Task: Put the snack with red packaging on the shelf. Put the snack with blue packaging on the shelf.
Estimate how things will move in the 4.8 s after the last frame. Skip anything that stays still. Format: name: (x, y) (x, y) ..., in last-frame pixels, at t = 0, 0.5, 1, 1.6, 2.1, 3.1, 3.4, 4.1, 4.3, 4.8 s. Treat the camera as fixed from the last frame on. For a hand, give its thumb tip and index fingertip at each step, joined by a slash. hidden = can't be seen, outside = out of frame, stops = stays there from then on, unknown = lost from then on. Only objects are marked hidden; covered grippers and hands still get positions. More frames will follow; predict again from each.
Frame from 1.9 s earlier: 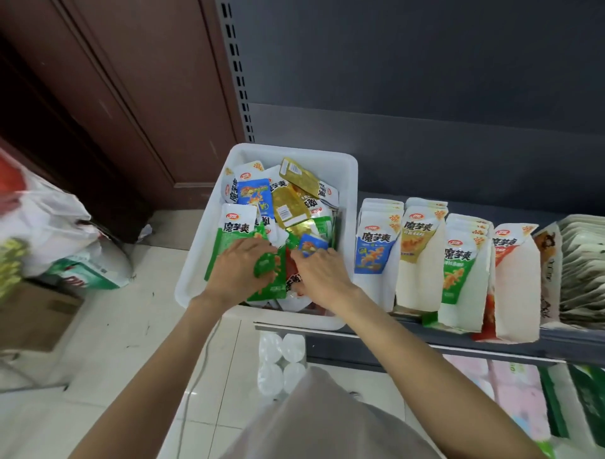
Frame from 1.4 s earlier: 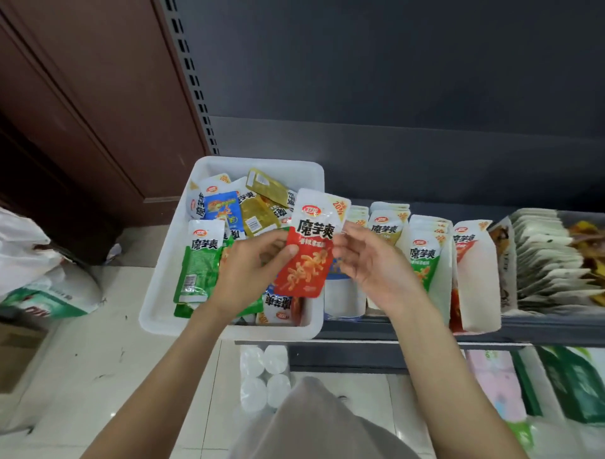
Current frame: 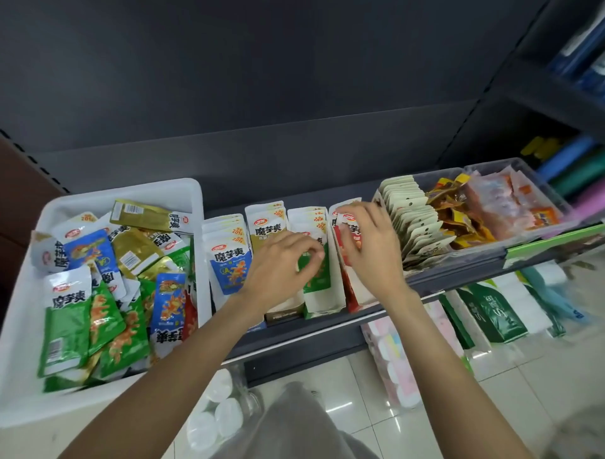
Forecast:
blue snack packet: (169, 312) (169, 312) (170, 323) (218, 243) (232, 259) (234, 266) stops
red snack packet: (190, 317) (190, 317) (190, 317) (190, 317) (190, 317) (187, 331) (163, 325) (161, 261) (236, 271) (384, 239)
left hand: (320, 251)/(319, 251) (150, 314)/(142, 295) (152, 322)/(144, 295) (199, 255)/(199, 247) (210, 260)/(211, 249) (115, 323)/(116, 304) (122, 312)/(132, 286) (126, 280)/(119, 267) (194, 282)/(195, 268) (347, 248)/(332, 220)
right hand: (346, 224)/(341, 210) (176, 293)/(162, 292) (160, 287)/(155, 289) (214, 249)/(220, 240) (240, 253)/(251, 253) (170, 313)/(158, 307) (150, 310)/(149, 306) (170, 249)/(194, 209) (257, 254)/(262, 243) (412, 223)/(413, 216)

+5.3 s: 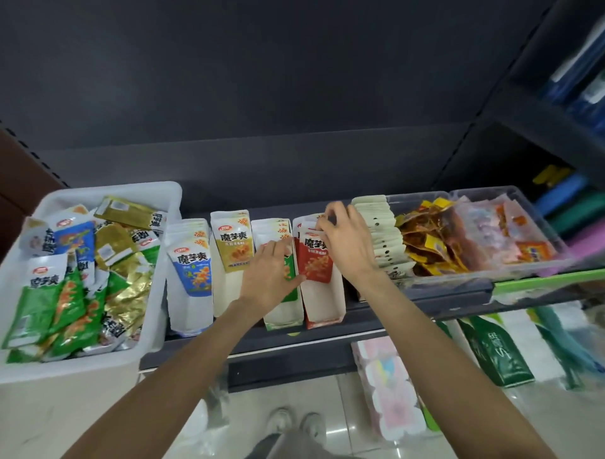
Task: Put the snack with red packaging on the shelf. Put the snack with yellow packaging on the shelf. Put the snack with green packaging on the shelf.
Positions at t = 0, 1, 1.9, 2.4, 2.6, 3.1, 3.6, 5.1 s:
blue snack packet: (192, 265) (192, 265) (192, 265) (192, 265) (192, 265) (192, 265) (167, 269) (167, 264)
red snack packet: (315, 254) (302, 250) stops
yellow snack packet: (113, 243) (109, 244) (102, 229) (218, 239) (242, 233) (229, 248) hidden (227, 248)
green snack packet: (37, 300) (37, 300) (37, 300) (37, 300) (37, 300) (37, 300) (37, 300) (65, 286)
left hand: (306, 271)/(290, 236) (62, 266)/(64, 245) (80, 237)/(74, 235) (201, 252)/(205, 240) (207, 253)/(212, 230) (205, 246)/(203, 213) (152, 240)/(163, 222) (23, 253)/(34, 249)
right hand: (330, 239)/(327, 229) (94, 245)/(112, 234) (94, 225)/(112, 177) (210, 224)/(215, 227) (252, 217)/(260, 219) (230, 232)/(233, 227) (175, 242)/(164, 232) (79, 262)/(97, 242)

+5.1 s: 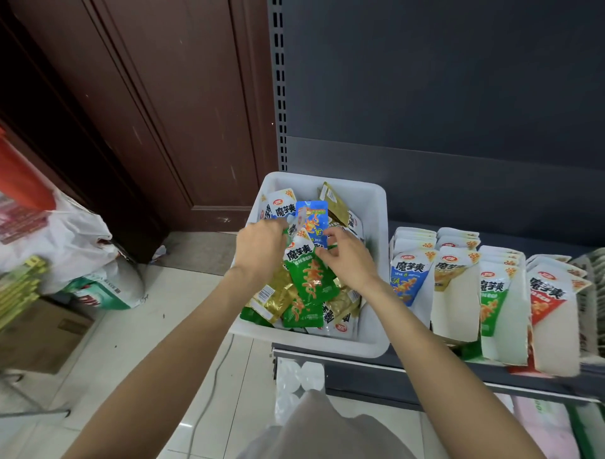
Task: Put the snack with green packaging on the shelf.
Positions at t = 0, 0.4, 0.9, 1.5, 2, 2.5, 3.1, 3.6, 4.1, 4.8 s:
green snack packet: (308, 265) (330, 239) (424, 283) (516, 312) (513, 306) (513, 317) (513, 317) (513, 317) hidden hidden
green snack packet: (303, 270) (303, 270) (303, 270) (303, 270) (303, 270) (312, 269) (361, 223) (509, 286) (534, 315) (518, 307)
left hand: (280, 227)/(283, 224) (319, 224)/(319, 219) (417, 266)/(422, 256) (483, 310)/(489, 284) (476, 297)/(484, 289) (308, 264)/(308, 240) (338, 238)/(329, 209) (476, 279)/(487, 270) (497, 298)/(505, 275) (475, 295)/(483, 274)
right hand: (315, 245)/(323, 230) (340, 228)/(346, 214) (451, 269)/(453, 260) (548, 296)/(534, 287) (529, 292)/(529, 270) (328, 277)/(338, 262) (379, 253)/(376, 249) (524, 279)/(568, 249) (542, 298)/(544, 282) (511, 313)/(525, 289)

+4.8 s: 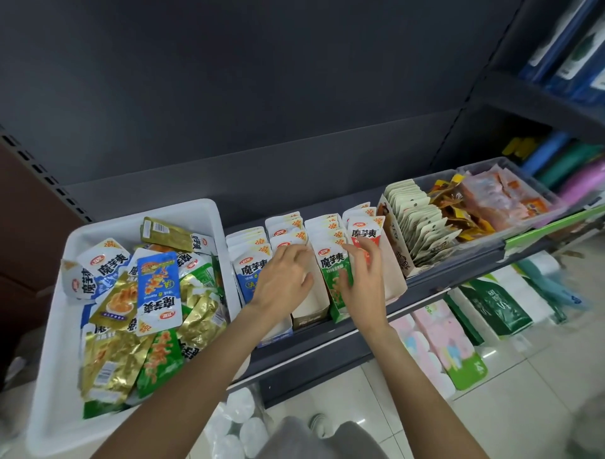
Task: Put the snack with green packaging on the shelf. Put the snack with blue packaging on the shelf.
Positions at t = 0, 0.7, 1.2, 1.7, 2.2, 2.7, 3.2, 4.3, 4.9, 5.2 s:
green snack packet: (334, 267) (290, 293) (290, 293) (290, 293) (290, 293) (290, 293) (290, 293) hidden hidden hidden
blue snack packet: (158, 292) (152, 291) (169, 285) (268, 264) (255, 284) stops
green snack packet: (160, 360) (160, 360) (160, 360) (160, 360) (160, 360) (160, 360) (154, 355) (344, 270) (339, 277) (330, 284)
left hand: (311, 268)/(313, 246) (152, 325)/(138, 297) (153, 289)/(155, 274) (236, 279)/(229, 254) (237, 282)/(232, 256) (154, 332)/(139, 304) (159, 338)/(140, 304) (334, 265)/(324, 248) (324, 276)/(322, 265) (325, 278)/(325, 261)
right hand: (345, 268)/(344, 245) (155, 307)/(170, 279) (180, 278)/(168, 271) (285, 251)/(290, 238) (265, 268)/(266, 248) (180, 316)/(169, 301) (153, 353)/(173, 314) (346, 260)/(350, 228) (354, 275)/(350, 260) (355, 259)/(360, 234)

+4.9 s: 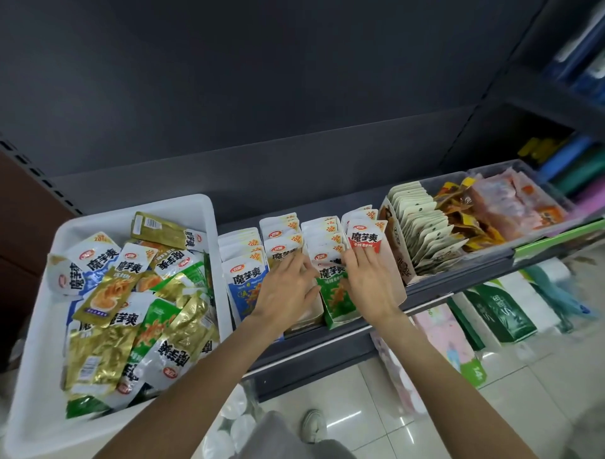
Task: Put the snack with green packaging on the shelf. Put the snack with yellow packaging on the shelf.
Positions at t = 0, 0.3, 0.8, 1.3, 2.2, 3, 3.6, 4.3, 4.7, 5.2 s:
yellow snack packet: (182, 343) (182, 343) (182, 343) (167, 339) (286, 262) (277, 254) (273, 258) (273, 258) (273, 258) hidden
yellow snack packet: (178, 288) (178, 288) (178, 288) (178, 288) (178, 288) (178, 288) (176, 291) (138, 257) (170, 260) (289, 249)
left hand: (319, 282)/(317, 271) (319, 285)/(320, 266) (169, 316)/(160, 300) (147, 333)/(144, 332) (274, 248)/(278, 239) (252, 238)/(256, 231) (162, 349)/(150, 308) (66, 298)/(103, 300) (170, 272)/(156, 250) (289, 252)/(279, 226)
right hand: (350, 281)/(347, 266) (352, 265)/(358, 240) (191, 313)/(175, 299) (175, 321)/(170, 321) (289, 260)/(303, 227) (293, 253)/(295, 236) (188, 328)/(165, 292) (168, 252)/(166, 256) (184, 304)/(185, 294) (292, 237)/(282, 193)

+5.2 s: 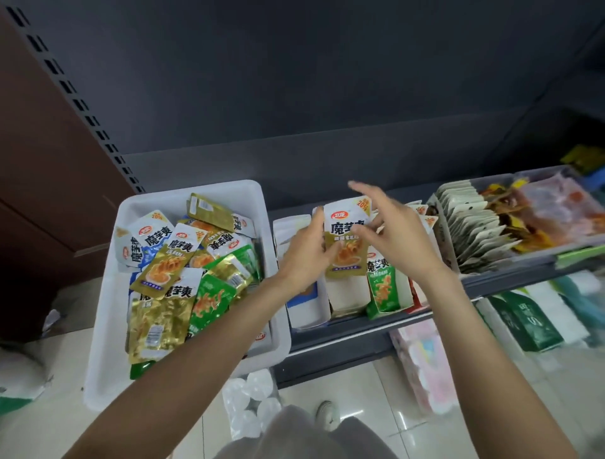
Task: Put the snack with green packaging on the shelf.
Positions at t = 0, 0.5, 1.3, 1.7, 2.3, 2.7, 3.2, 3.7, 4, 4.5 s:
yellow snack packet: (346, 238) (333, 243) stops
green snack packet: (233, 253) (233, 253) (233, 253) (221, 261) (264, 251) (433, 241) (384, 277) (379, 276) stops
green snack packet: (210, 305) (210, 305) (210, 305) (210, 305) (210, 305) (210, 305) (210, 305) (205, 309) (201, 312) (225, 291)
left hand: (345, 240)/(336, 214) (317, 231)/(318, 218) (210, 317)/(203, 295) (199, 275)/(204, 270) (238, 251)/(226, 231) (361, 253)/(364, 247) (373, 273)/(370, 260) (254, 276)/(254, 268) (199, 326)/(189, 290) (165, 291)/(157, 276)
right hand: (353, 225)/(350, 182) (346, 225)/(353, 212) (248, 282)/(248, 273) (238, 282)/(225, 265) (310, 272)/(325, 255) (477, 233)/(475, 235) (383, 251)/(380, 241) (310, 269)/(301, 258) (213, 315)/(200, 283) (242, 273)/(246, 264)

